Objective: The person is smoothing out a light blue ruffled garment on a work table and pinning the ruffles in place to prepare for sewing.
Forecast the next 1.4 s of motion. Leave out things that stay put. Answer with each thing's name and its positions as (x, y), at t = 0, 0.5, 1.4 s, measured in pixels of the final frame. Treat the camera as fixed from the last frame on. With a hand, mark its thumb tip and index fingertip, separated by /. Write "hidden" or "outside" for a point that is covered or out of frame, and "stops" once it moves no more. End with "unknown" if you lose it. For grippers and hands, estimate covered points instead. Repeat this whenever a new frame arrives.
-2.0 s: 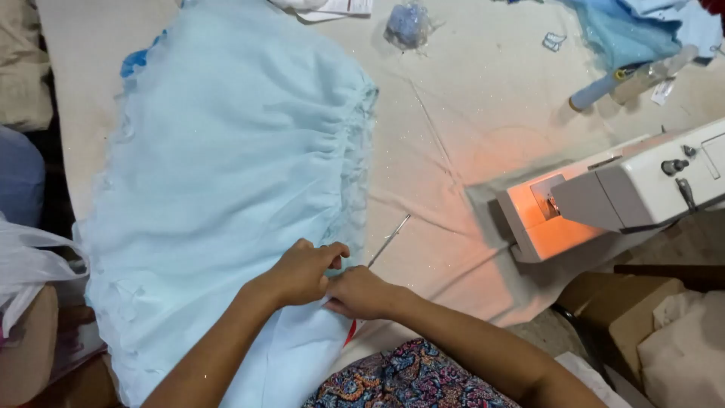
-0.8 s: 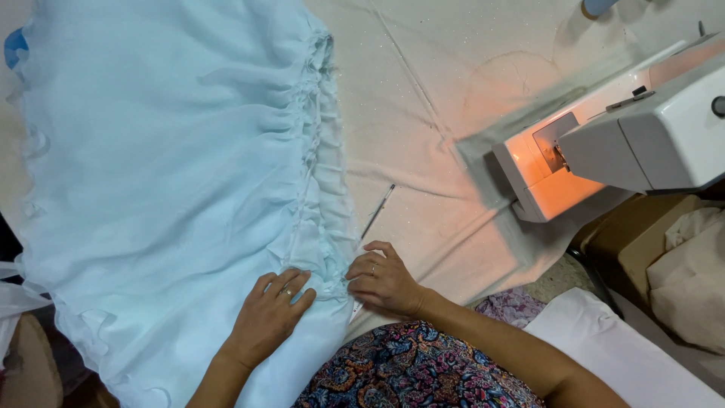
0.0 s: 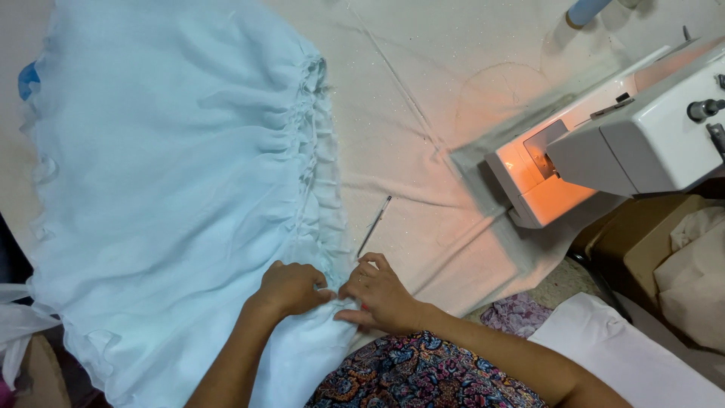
left hand: (332, 293)/(323, 290) (309, 286)/(309, 298) (307, 298)/(317, 298)
right hand: (335, 314)/(341, 295) (337, 324)/(342, 315) (331, 303)/(333, 296)

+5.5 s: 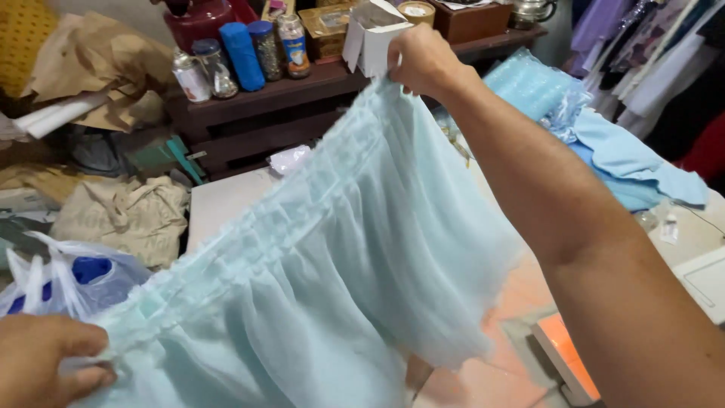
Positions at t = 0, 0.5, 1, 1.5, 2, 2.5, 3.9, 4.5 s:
light blue ruffled garment: (334, 289) (304, 267) (323, 313) (331, 316) (326, 325) stops
right hand: (408, 68)/(398, 76) (421, 142)/(414, 136) (423, 238)/(422, 221) (377, 400)/(375, 384) outside outside outside outside

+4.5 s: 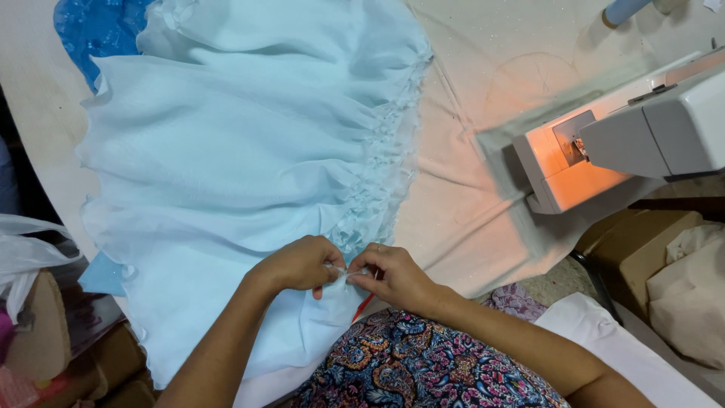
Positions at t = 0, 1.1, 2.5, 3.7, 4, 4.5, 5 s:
left hand: (335, 276)/(338, 286) (337, 282)/(333, 284) (337, 279)/(336, 284) (342, 291)/(334, 289) (339, 282)/(338, 284) (344, 283)/(343, 294) (350, 293)/(344, 287)
right hand: (351, 276)/(352, 269) (343, 274)/(346, 270) (350, 310)/(354, 303) (352, 309)/(357, 304) (354, 305)/(358, 298) (355, 292)/(357, 289) (353, 287)/(357, 284)

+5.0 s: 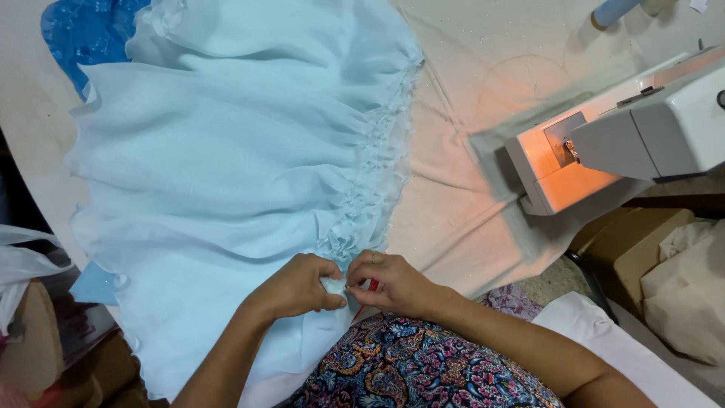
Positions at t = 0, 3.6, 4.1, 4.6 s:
light blue ruffled garment: (238, 181) (222, 157) (237, 150) (235, 144)
right hand: (348, 290)/(351, 287) outside (378, 39)/(382, 23) (348, 186)/(328, 186)

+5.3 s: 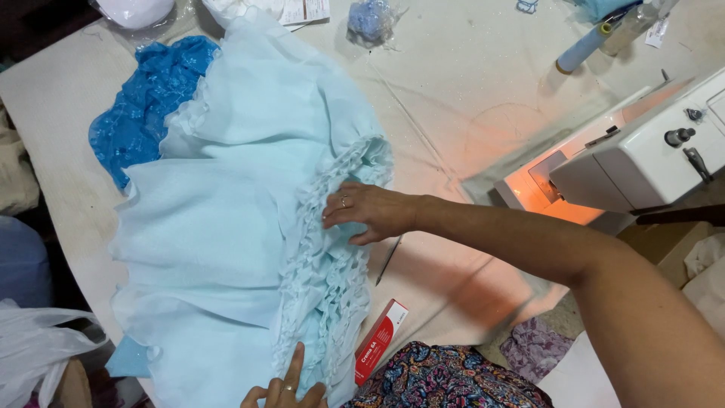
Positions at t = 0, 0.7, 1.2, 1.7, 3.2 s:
light blue ruffled garment: (249, 215) (250, 224) (248, 230) (249, 238) (249, 237)
right hand: (348, 242)/(325, 227) (351, 240)/(347, 240) (362, 222)/(355, 222) (340, 305)/(334, 299) (326, 355)/(324, 353)

